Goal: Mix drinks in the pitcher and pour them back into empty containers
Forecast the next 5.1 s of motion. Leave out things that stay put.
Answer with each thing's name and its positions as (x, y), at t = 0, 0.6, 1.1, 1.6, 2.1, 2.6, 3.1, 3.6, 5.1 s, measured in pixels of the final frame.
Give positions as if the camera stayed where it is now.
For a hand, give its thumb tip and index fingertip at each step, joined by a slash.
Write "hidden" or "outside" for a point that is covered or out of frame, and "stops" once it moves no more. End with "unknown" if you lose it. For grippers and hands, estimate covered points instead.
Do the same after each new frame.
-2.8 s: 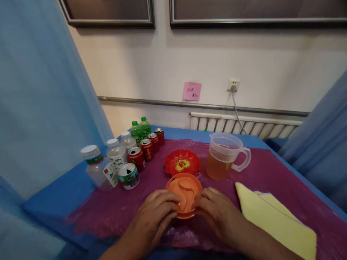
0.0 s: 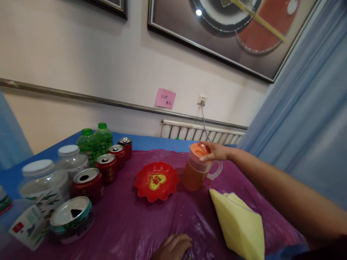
yellow cloth: (239, 222) (238, 221) (243, 210) (245, 218) (243, 208) (211, 224) (241, 236) (314, 189) (247, 223)
right hand: (199, 160)/(197, 144) (253, 220)/(251, 210) (252, 215)/(249, 201) (253, 202)/(251, 198) (245, 195)/(241, 185) (230, 207)/(227, 200) (274, 235)/(263, 232) unknown

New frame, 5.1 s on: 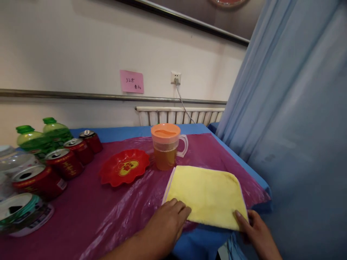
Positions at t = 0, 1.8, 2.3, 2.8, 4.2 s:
yellow cloth: (206, 195) (168, 205) (172, 195) stops
left hand: (184, 224)/(188, 224) (150, 222)/(159, 219) (94, 147)/(102, 152) outside/(27, 173) (53, 121)/(81, 151)
right hand: (236, 211)/(239, 217) (172, 180)/(172, 181) (152, 133)/(142, 142) (149, 131)/(126, 151) (148, 123)/(137, 145)

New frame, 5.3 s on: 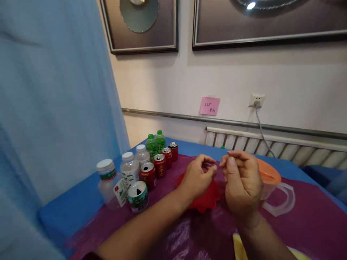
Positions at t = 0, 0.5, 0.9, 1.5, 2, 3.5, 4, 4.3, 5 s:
orange pitcher lid: (267, 173) (267, 173) (267, 173) (267, 173) (267, 173) (267, 173) (267, 173) (254, 165) (232, 148)
clear plastic pitcher: (267, 191) (267, 191) (267, 191) (267, 191) (267, 191) (267, 191) (267, 191) (252, 191) (239, 166)
teal green can: (138, 196) (138, 196) (138, 196) (143, 195) (173, 192) (196, 173) (199, 175) (198, 175) (192, 175)
left hand: (216, 167)/(216, 164) (152, 197)/(152, 185) (142, 214)/(141, 199) (148, 199)/(147, 189) (172, 195)/(167, 171) (201, 183)/(194, 165) (204, 184)/(197, 166) (203, 184)/(196, 166) (198, 184)/(191, 167)
right hand: (230, 161)/(229, 156) (237, 162)/(236, 159) (235, 170)/(234, 164) (223, 167)/(221, 166) (184, 191)/(187, 171) (207, 207)/(201, 190) (286, 183)/(280, 192) (282, 173)/(286, 191) (254, 146)/(259, 160)

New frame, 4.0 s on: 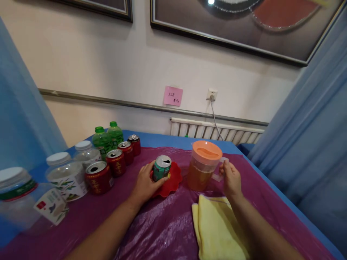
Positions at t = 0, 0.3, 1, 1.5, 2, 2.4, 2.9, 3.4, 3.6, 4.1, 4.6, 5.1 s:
orange pitcher lid: (207, 151) (204, 149) (185, 141) (186, 149) (184, 152) (183, 152) (182, 154) (181, 155) (180, 156) (178, 157) stops
clear plastic pitcher: (202, 170) (201, 170) (189, 161) (194, 168) (194, 170) (194, 169) (194, 170) (194, 171) (194, 171) (194, 172) stops
teal green can: (162, 168) (160, 168) (154, 170) (157, 173) (158, 174) (160, 174) (160, 174) (160, 174) (159, 175) (158, 174) (159, 175) (160, 177)
left hand: (167, 176)/(159, 160) (165, 176)/(158, 160) (161, 177)/(153, 162) (162, 181)/(156, 164) (163, 184)/(158, 165) (164, 185)/(158, 166) (165, 185)/(159, 166) (166, 185)/(160, 166) (164, 186)/(159, 166) (162, 186)/(157, 166) (164, 188)/(159, 168) (165, 189)/(162, 171)
right hand: (226, 160)/(222, 168) (223, 153)/(225, 166) (206, 135)/(209, 146) (203, 139)/(208, 148) (199, 141)/(205, 150) (199, 141)/(205, 150) (197, 142)/(204, 152) (196, 143)/(204, 152) (195, 144)/(204, 152) (193, 145)/(202, 153) stops

